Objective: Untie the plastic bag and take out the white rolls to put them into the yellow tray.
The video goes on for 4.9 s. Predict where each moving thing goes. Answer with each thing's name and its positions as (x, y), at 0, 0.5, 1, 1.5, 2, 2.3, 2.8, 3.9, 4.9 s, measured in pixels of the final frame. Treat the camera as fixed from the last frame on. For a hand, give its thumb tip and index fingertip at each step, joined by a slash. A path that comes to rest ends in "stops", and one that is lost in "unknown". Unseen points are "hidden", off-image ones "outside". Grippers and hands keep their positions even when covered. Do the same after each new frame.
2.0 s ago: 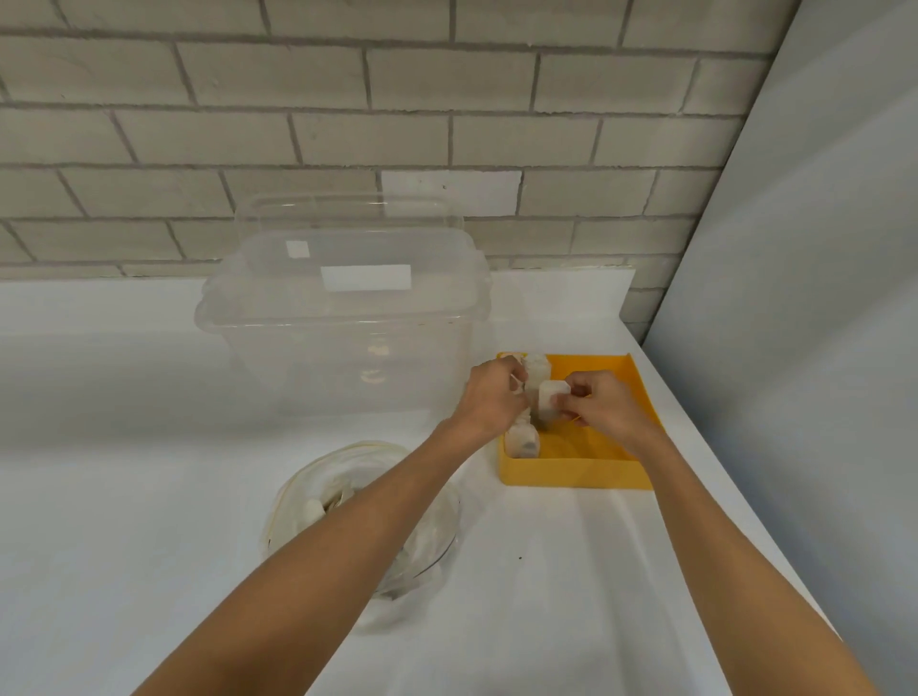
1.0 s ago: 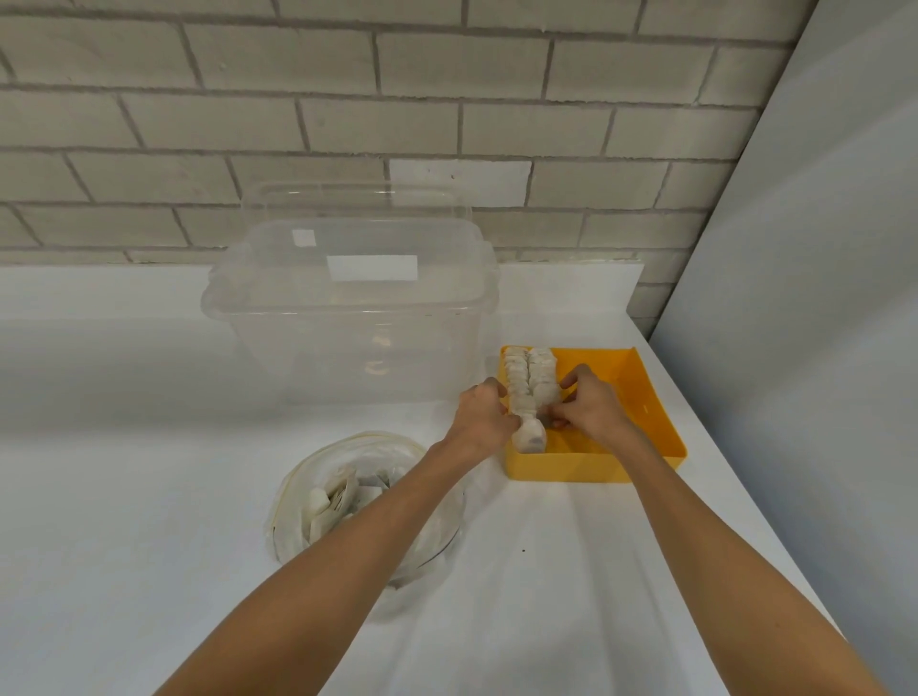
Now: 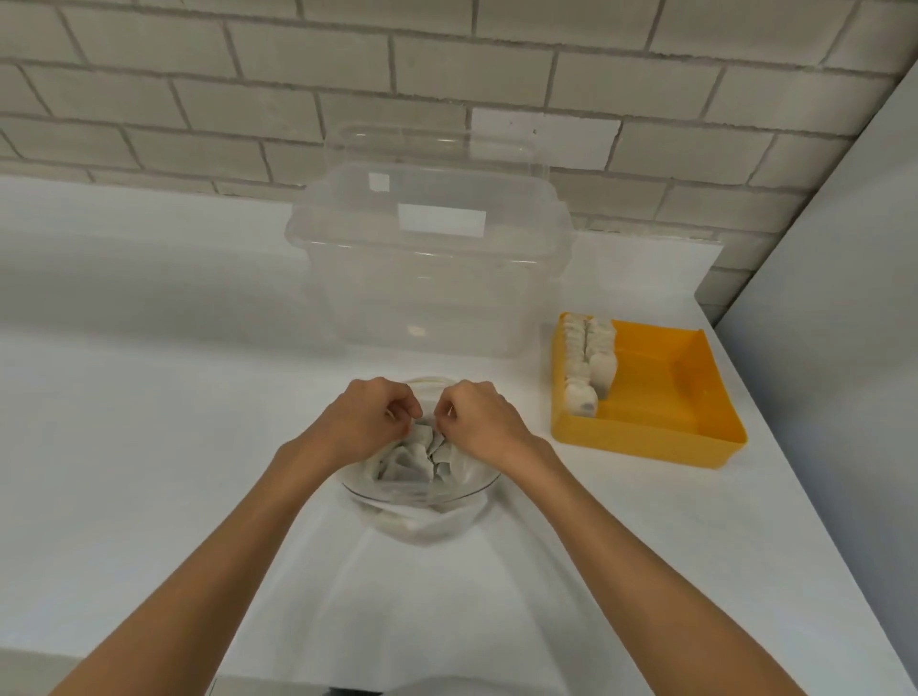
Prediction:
white roll: hidden (424, 414) (430, 377) (432, 371) (396, 381) (396, 388) (405, 377) (583, 333) (575, 348)
white roll: hidden hidden hidden hidden hidden hidden (429, 425) (627, 381) (603, 384)
left hand: (397, 422)/(420, 419) (436, 446)/(436, 393) (414, 375)/(411, 369) (440, 370)/(430, 351) (398, 360)/(402, 359) (396, 363)/(402, 364) (404, 353)/(411, 355) (590, 311)/(593, 314) (581, 329)/(584, 333)
right hand: (444, 415)/(442, 422) (431, 400)/(439, 412) (436, 397)/(435, 396) (432, 374)/(433, 363) (446, 424)/(426, 429) (437, 456)/(429, 452) (448, 408)/(440, 411) (637, 363)/(624, 365) (621, 366)/(611, 360)

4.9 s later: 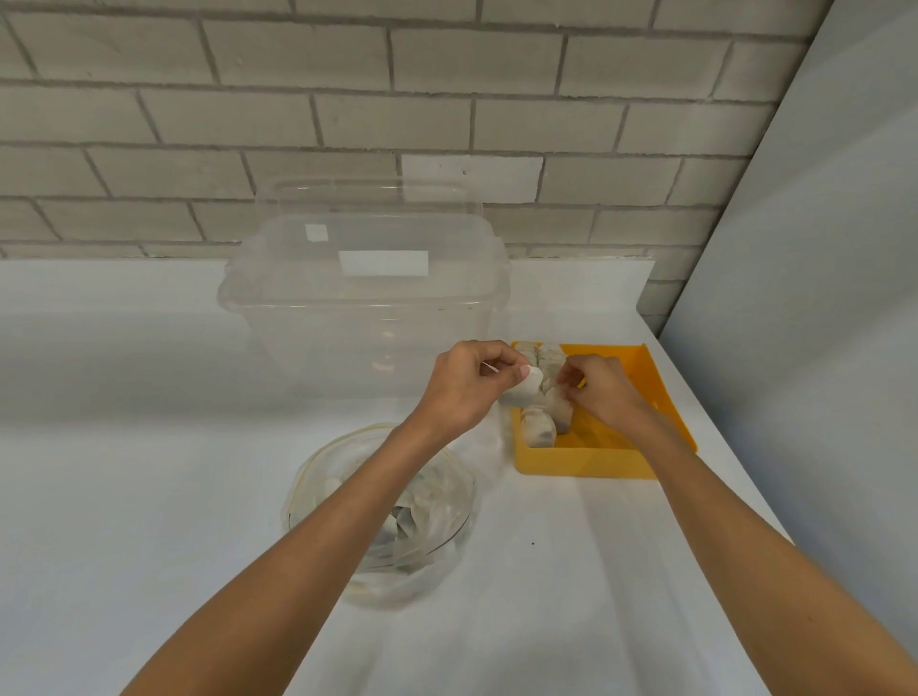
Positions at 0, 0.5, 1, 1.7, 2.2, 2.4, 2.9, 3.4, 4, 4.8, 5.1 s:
white roll: (522, 385) (554, 378) (569, 416) (560, 413) stops
white roll: hidden hidden hidden hidden hidden hidden hidden (392, 467) (384, 430) (352, 448) (346, 459)
left hand: (526, 364)/(529, 367) (558, 356)/(562, 358) (535, 375)/(539, 372) (513, 387)/(516, 384) (445, 409)/(451, 402) (394, 459)/(407, 460) (416, 489)/(403, 490) (374, 460)/(379, 451) (388, 439)/(375, 416) (353, 420)/(353, 418) (357, 419)/(359, 419)
right hand: (574, 390)/(564, 384) (559, 371)/(555, 372) (572, 411)/(577, 416) (569, 413)/(575, 398) (484, 396)/(477, 395) (420, 450)/(406, 454) (442, 479)/(418, 471) (434, 458)/(417, 455) (395, 433)/(397, 433) (385, 526)/(386, 533) (390, 541)/(397, 543)

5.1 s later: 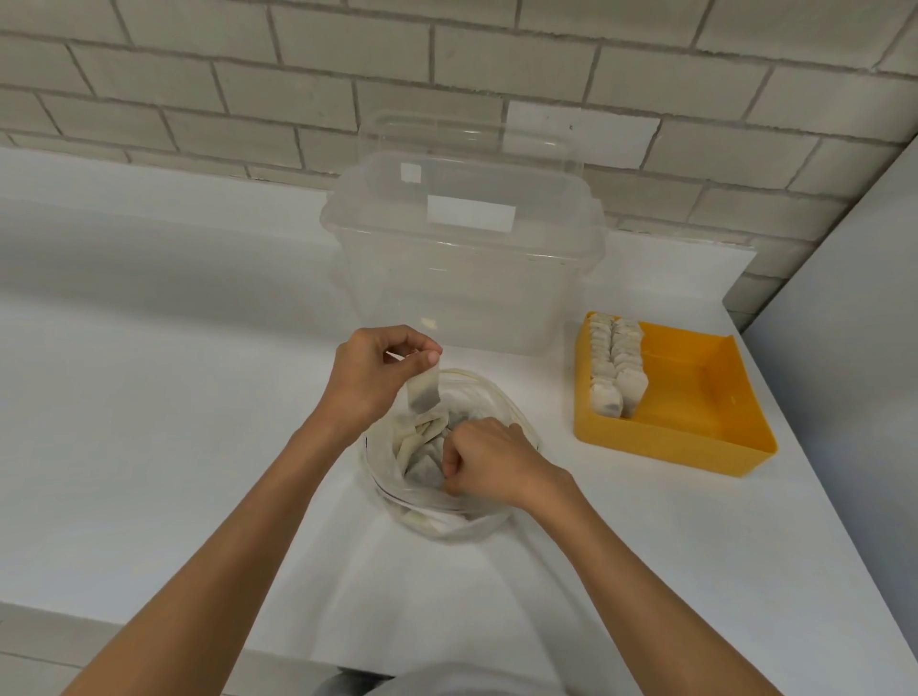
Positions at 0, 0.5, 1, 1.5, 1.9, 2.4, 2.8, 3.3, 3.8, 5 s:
white roll: (423, 387) (453, 353) (585, 326) (612, 341) (601, 345) (610, 357) (653, 376) (640, 397) stops
white roll: hidden (501, 379) (623, 349) (653, 390) (635, 393) (636, 392) (635, 402) hidden hidden hidden
left hand: (438, 352)/(440, 352) (458, 332)/(456, 317) (589, 302)/(590, 299) (617, 323)/(619, 320) (604, 327)/(605, 324) (619, 337)/(617, 339) (655, 359)/(656, 358) (639, 373)/(637, 373) (624, 373)/(627, 373) (440, 397)/(458, 400)
right hand: (449, 473)/(454, 477) (521, 372)/(512, 367) (629, 325)/(622, 328) (664, 372)/(656, 373) (641, 379)/(633, 375) (652, 389)/(644, 370) (687, 381)/(664, 370) (662, 412)/(654, 410) (636, 413)/(647, 420) (482, 403)/(468, 414)

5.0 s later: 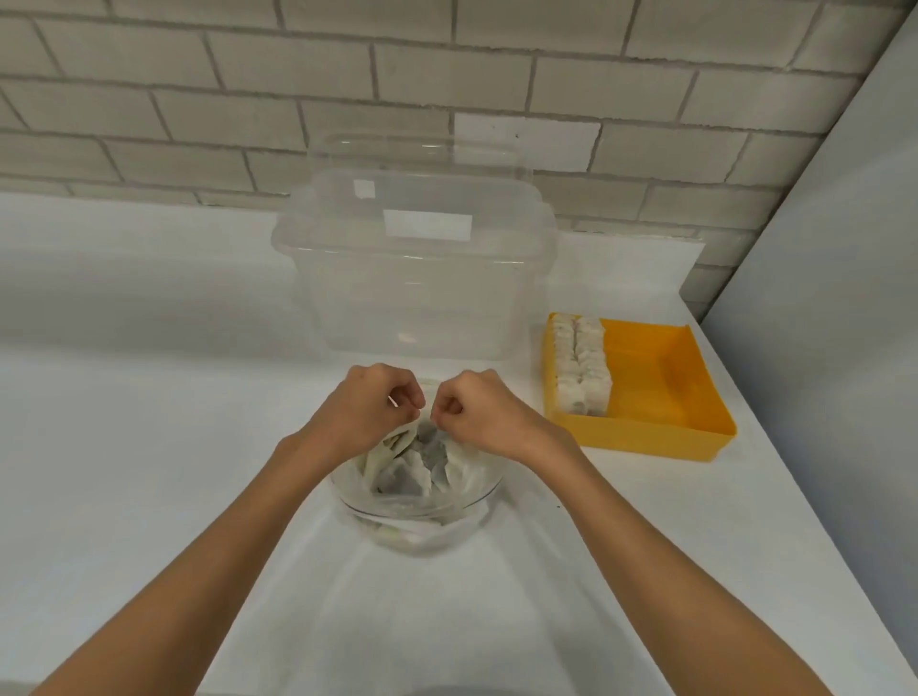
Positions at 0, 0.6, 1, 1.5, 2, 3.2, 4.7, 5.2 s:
white roll: hidden hidden (427, 390) (442, 360) (462, 380) (602, 354) (599, 396) (601, 400)
white roll: hidden hidden hidden (449, 388) (432, 359) (533, 346) (547, 369) (548, 374)
left hand: (406, 411)/(423, 411) (413, 418)/(414, 420) (428, 402)/(423, 404) (427, 373)/(416, 357) (435, 372)/(439, 368) (537, 327)/(536, 329) (552, 351)/(549, 352) (553, 355)/(550, 357)
right hand: (448, 412)/(435, 424) (416, 423)/(418, 424) (434, 368)/(442, 369) (452, 356)/(456, 371) (458, 370)/(466, 347) (606, 344)/(608, 316) (610, 385)/(593, 382) (607, 393)/(605, 384)

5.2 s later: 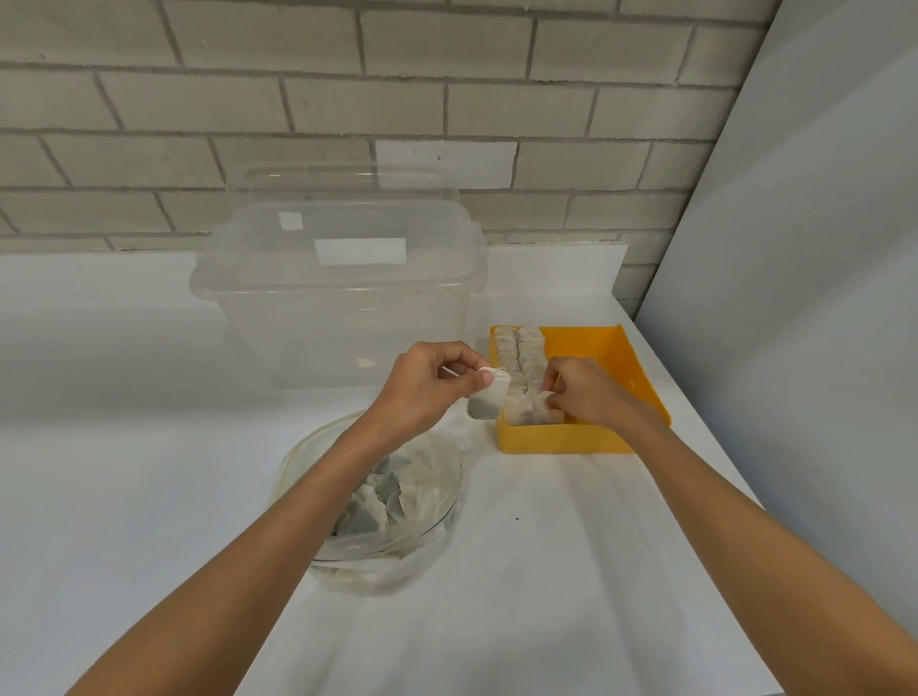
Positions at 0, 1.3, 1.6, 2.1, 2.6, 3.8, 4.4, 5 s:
white roll: (488, 393) (559, 409) (549, 408) (546, 406) (547, 408) (538, 414) stops
white roll: hidden hidden hidden hidden hidden hidden (371, 484) (378, 415)
left hand: (492, 373)/(490, 374) (550, 402)/(555, 398) (537, 398)/(541, 396) (543, 411)/(537, 390) (547, 414)/(538, 391) (342, 481)/(362, 478) (347, 474)/(361, 466) (359, 432)/(354, 419)
right hand: (553, 399)/(550, 390) (588, 402)/(567, 401) (572, 403)/(563, 407) (571, 403)/(559, 401) (574, 402)/(560, 400) (380, 483)/(378, 490) (383, 476)/(381, 477) (408, 420)/(400, 410)

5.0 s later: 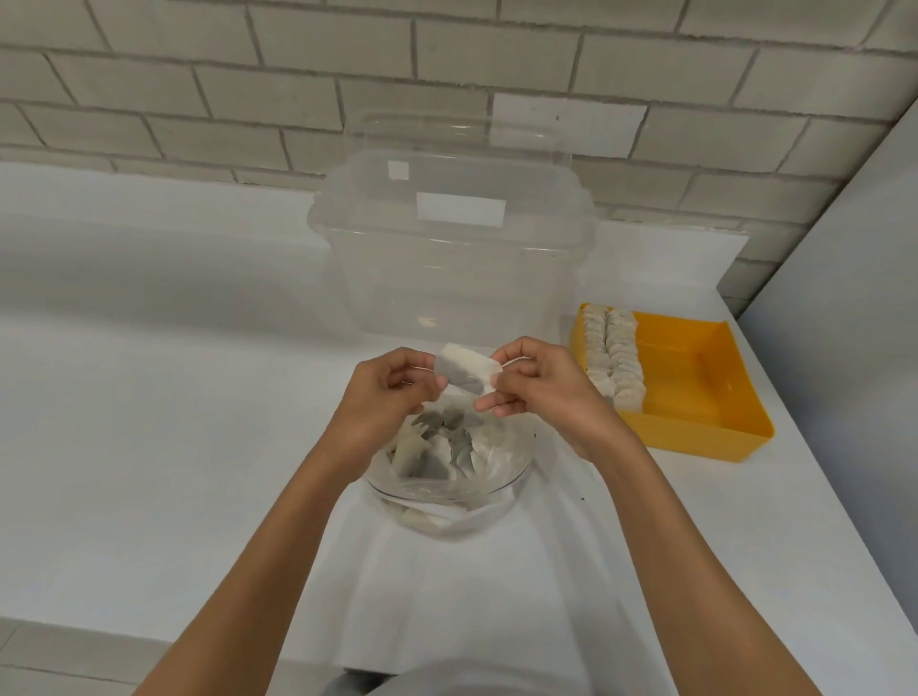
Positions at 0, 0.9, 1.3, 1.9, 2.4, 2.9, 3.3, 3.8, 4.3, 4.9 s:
white roll: (466, 369) (418, 385) (421, 378) (486, 353) (566, 365) (557, 373) (562, 374) (574, 378) (626, 380) (637, 381)
white roll: hidden hidden (444, 424) (530, 358) (646, 387) (640, 395) (638, 398) (631, 398) (643, 401) (639, 406)
left hand: (447, 382)/(444, 368) (425, 361)/(425, 363) (430, 355)/(430, 356) (502, 328)/(503, 328) (586, 341)/(586, 342) (576, 349)/(578, 350) (580, 350)/(581, 353) (592, 357)/(592, 358) (640, 362)/(638, 360) (644, 359)/(642, 364)
right hand: (494, 379)/(488, 368) (455, 420)/(465, 443) (451, 413)/(452, 413) (548, 337)/(534, 336) (659, 377)/(647, 374) (667, 393)/(635, 387) (661, 397)/(632, 391) (638, 393)/(637, 391) (650, 389)/(650, 385) (672, 398)/(653, 389)

